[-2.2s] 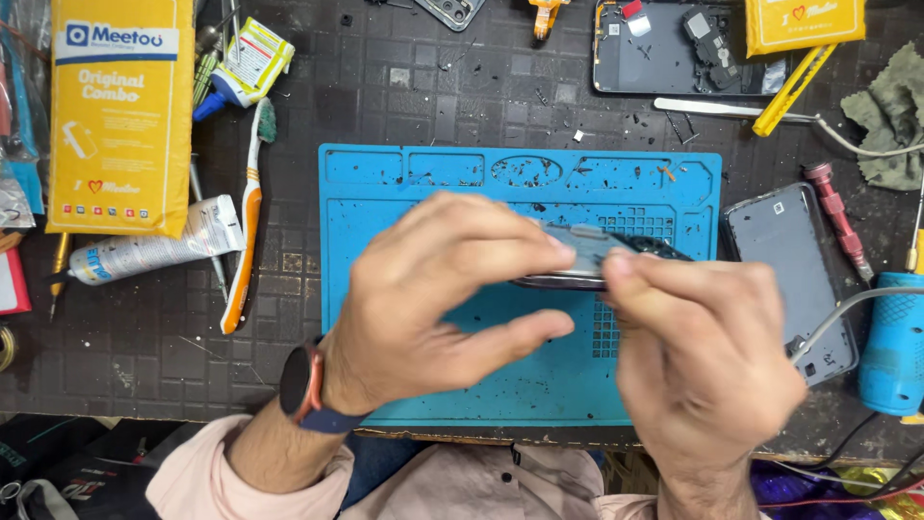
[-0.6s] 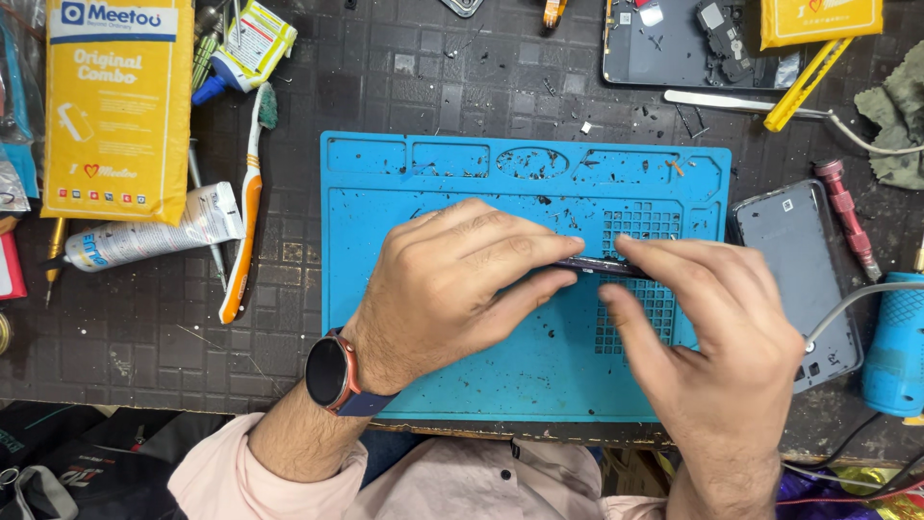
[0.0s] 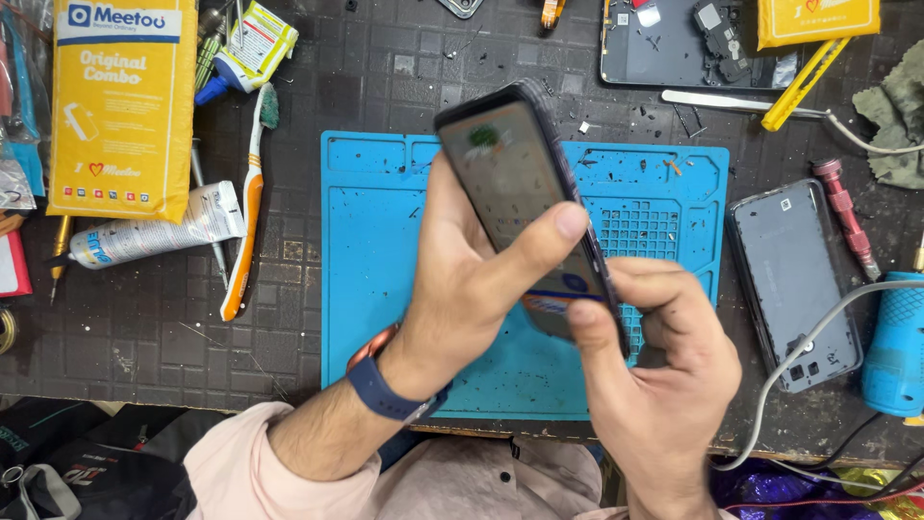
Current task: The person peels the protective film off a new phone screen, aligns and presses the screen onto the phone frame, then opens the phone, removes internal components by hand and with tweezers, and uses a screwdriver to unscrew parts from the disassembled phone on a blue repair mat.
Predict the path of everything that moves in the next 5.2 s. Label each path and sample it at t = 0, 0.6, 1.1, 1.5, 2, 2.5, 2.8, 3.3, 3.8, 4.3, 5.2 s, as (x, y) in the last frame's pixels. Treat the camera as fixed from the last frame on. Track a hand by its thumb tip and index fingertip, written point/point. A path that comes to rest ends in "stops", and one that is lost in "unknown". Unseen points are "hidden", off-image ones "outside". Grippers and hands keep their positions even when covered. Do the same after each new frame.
Vivo smartphone with open back: (528, 217) (546, 238) (541, 241) (525, 236) (526, 240) (524, 236) (514, 236) (498, 232) (472, 227) stops
silver tweezers: (731, 101) (731, 101) (731, 101) (731, 101) (731, 101) (731, 101) (731, 101) (731, 101) (731, 101) (716, 114) (703, 356)
yellow utility knife: (803, 84) (803, 84) (803, 84) (803, 84) (803, 84) (803, 84) (803, 84) (803, 84) (803, 84) (788, 92) (741, 54)
left hand: (571, 221)/(524, 152) (593, 259)/(535, 166) (595, 278)/(528, 177) (580, 261)/(519, 167) (578, 262)/(522, 168) (572, 263)/(512, 165) (563, 262)/(509, 168) (551, 253)/(499, 167) (530, 233)/(479, 158) (524, 229)/(477, 156) (535, 231)/(476, 159)
right hand: (581, 298)/(606, 286) (597, 295)/(595, 259) (586, 293)/(590, 270) (577, 313)/(581, 260) (578, 316)/(576, 272) (567, 295)/(568, 268) (553, 293)/(557, 265) (548, 294)/(556, 250) (798, 225)/(836, 190) (781, 146)/(820, 92) (613, 300)/(653, 287)

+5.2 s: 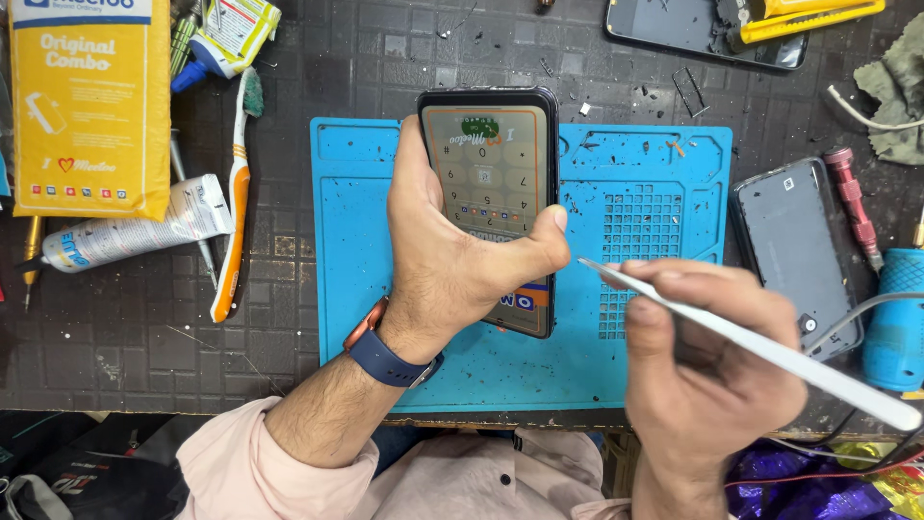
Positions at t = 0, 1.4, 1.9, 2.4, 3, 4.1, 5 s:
Vivo smartphone with open back: (491, 211) (497, 205) (493, 202) (515, 194) (561, 233) (599, 241) (650, 264)
silver tweezers: (758, 344) (636, 381) (796, 343) (662, 256) (626, 278) (685, 304) (798, 451)
left hand: (556, 217)/(492, 142) (569, 212)/(497, 132) (534, 204)/(500, 125) (555, 206)/(511, 125) (560, 252)/(557, 193) (558, 250)/(572, 230) (572, 263)/(593, 219)
right hand: (642, 287)/(686, 272) (574, 292)/(597, 296) (696, 300)/(682, 286) (552, 286)/(591, 250) (606, 253)/(619, 228) (644, 255)/(669, 232) (665, 321)/(736, 310)

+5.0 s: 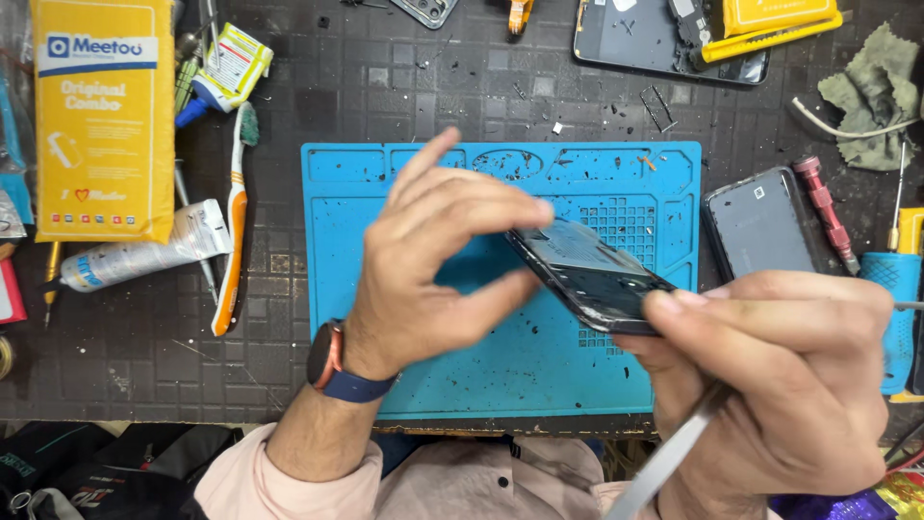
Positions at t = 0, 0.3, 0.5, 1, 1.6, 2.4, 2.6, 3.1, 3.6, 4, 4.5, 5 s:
Vivo smartphone with open back: (589, 272) (585, 266) (584, 262) (572, 251) (541, 282) (497, 254) (498, 252) (495, 258) (537, 263) (599, 274) (599, 274) (581, 263)
silver tweezers: (686, 433) (670, 430) (686, 436) (711, 440) (662, 385) (538, 348) (539, 342) (541, 345) (629, 349) (649, 360) (693, 361) (689, 362)
left hand: (526, 273)/(536, 232) (567, 300)/(563, 264) (575, 314)/(564, 272) (595, 313)/(581, 291) (525, 292)/(510, 248) (477, 273)/(472, 240) (475, 266)/(470, 240) (471, 267)/(463, 256) (500, 276)/(493, 243) (573, 285)/(579, 258) (577, 289)/(579, 256) (535, 289)/(538, 225)
right hand: (604, 323)/(661, 311) (609, 320)/(655, 281) (605, 305)/(658, 286) (634, 315)/(659, 307) (593, 270)/(627, 254) (526, 284)/(515, 244) (523, 281)/(522, 249) (521, 283)/(526, 257) (601, 282)/(619, 270) (617, 290)/(647, 266) (656, 283)/(681, 278) (659, 274)/(681, 267)

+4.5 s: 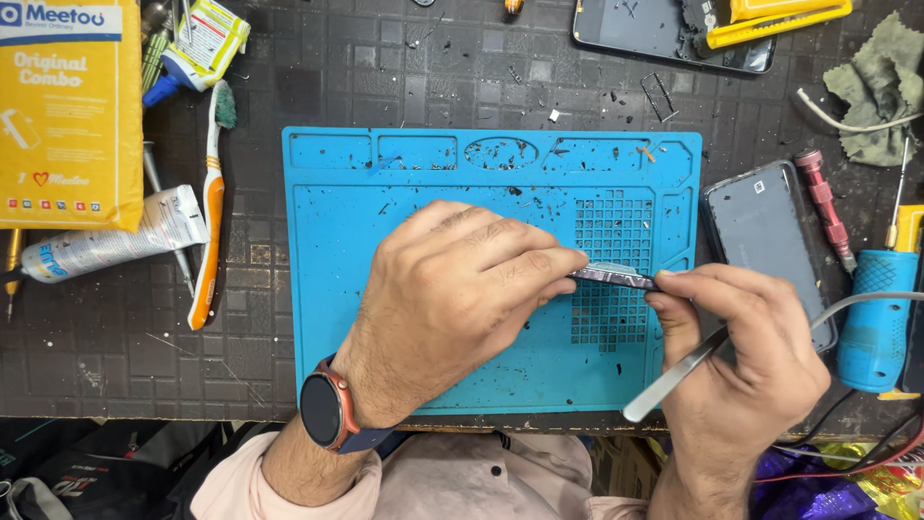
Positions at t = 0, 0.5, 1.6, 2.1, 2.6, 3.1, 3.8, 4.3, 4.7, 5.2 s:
Vivo smartphone with open back: (592, 274) (573, 263) (499, 244) (499, 244) (499, 248) (504, 256) (547, 251) (593, 265) (531, 235) (476, 228)
silver tweezers: (686, 365) (681, 367) (575, 343) (574, 343) (571, 347) (617, 359) (633, 348) (643, 350) (637, 383) (603, 494)
left hand: (569, 291)/(572, 257) (525, 290)/(530, 224) (455, 258)/(447, 209) (455, 261)/(447, 209) (454, 259)/(449, 211) (442, 252)/(413, 199) (551, 267)/(509, 201) (551, 305)/(551, 241) (507, 231)/(500, 180) (414, 187)/(455, 187)
right hand: (650, 284)/(676, 279) (653, 275)/(676, 268) (577, 281)/(548, 241) (577, 276)/(550, 243) (582, 285)/(552, 246) (587, 262)/(587, 243) (589, 274)/(623, 251) (603, 283)/(640, 281) (596, 297)/(660, 269) (560, 353)/(603, 332)

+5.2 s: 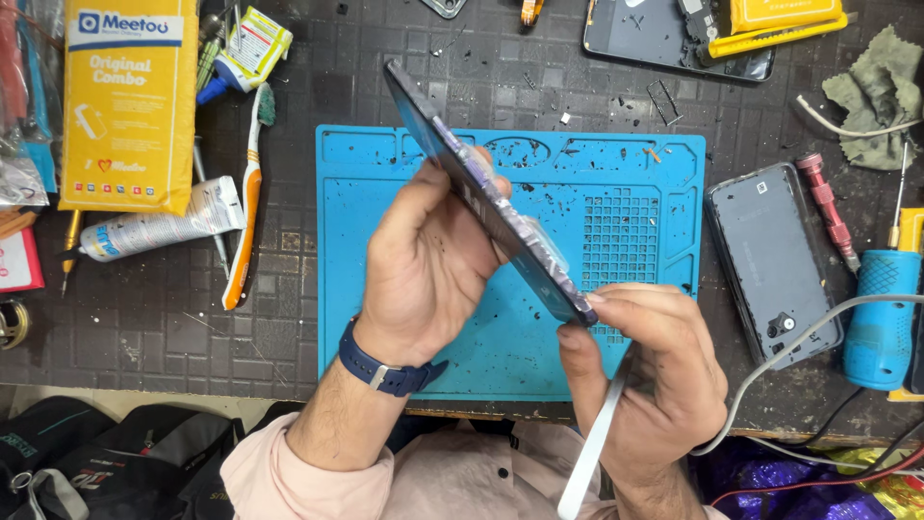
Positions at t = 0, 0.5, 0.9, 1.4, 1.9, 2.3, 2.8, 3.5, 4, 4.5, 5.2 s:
Vivo smartphone with open back: (488, 199) (467, 272) (480, 286) (447, 219) (489, 231) (481, 226) (515, 230) (476, 218) (488, 251) (492, 259) (492, 258)
silver tweezers: (599, 430) (581, 440) (615, 431) (598, 410) (722, 71) (805, 95) (803, 149) stops
red precision screwdriver: (829, 211) (829, 211) (829, 211) (829, 211) (829, 211) (829, 211) (829, 211) outside (814, 238) (789, 244) (797, 197)
grey phone back cover: (775, 263) (775, 263) (775, 263) (775, 263) (775, 263) (775, 263) (775, 263) (775, 263) (775, 263) (736, 234) (750, 200)
left hand: (433, 163)/(470, 163) (355, 171)/(468, 182) (396, 184)/(490, 193) (367, 109)/(506, 140) (431, 98)/(588, 148) (438, 135)/(518, 173) (475, 134)/(568, 143) (460, 156)/(527, 151) (490, 194)/(533, 166) (477, 212)/(543, 170) (458, 209)/(539, 175)
right hand: (563, 318)/(603, 296) (530, 342)/(594, 337) (539, 367)/(631, 347) (560, 318)/(570, 289) (730, 121)/(746, 95) (807, 177)/(826, 131) (853, 204)/(882, 173) (910, 232)/outside (764, 255)/(824, 256) (707, 298)/(831, 251) (727, 257)/(839, 240)

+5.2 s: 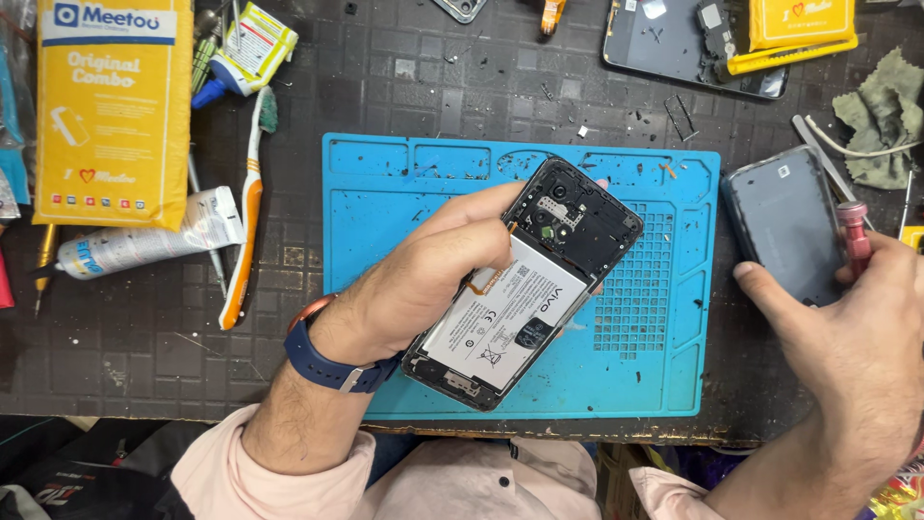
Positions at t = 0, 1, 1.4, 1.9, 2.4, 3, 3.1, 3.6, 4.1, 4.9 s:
Vivo smartphone with open back: (521, 283) (537, 334) (542, 325) (579, 317) (536, 318) stops
red precision screwdriver: (856, 240) (921, 189) (583, 99) (689, 152) outside (732, 239) (722, 237) (657, 243) (660, 253) (702, 278)
grey phone back cover: (788, 231) (746, 142) (548, 139) (564, 160) (564, 160) (565, 163) (564, 160) (561, 164) (559, 166) (596, 159)
clear phone case: hidden (732, 145) (547, 143) (563, 155) (563, 155) (565, 158) (563, 157) (561, 159) (559, 163) (563, 195)
left hand: (506, 245)/(589, 208) (551, 312)/(598, 294) (549, 301)/(579, 298) (553, 312)/(573, 290) (581, 298)/(586, 256) (516, 211)/(520, 128) (516, 203)/(516, 134) (510, 219)/(508, 146) (508, 216)/(505, 148) (502, 231)/(515, 130)
right hand: (746, 278)/(858, 265) (705, 217)/(835, 146) (565, 216)/(586, 95) (654, 220)/(693, 131) (770, 174)/(803, 158) (657, 216)/(669, 162) (662, 214)/(666, 166) (652, 219)/(653, 188) (647, 223)/(653, 201) (719, 182)/(738, 195)

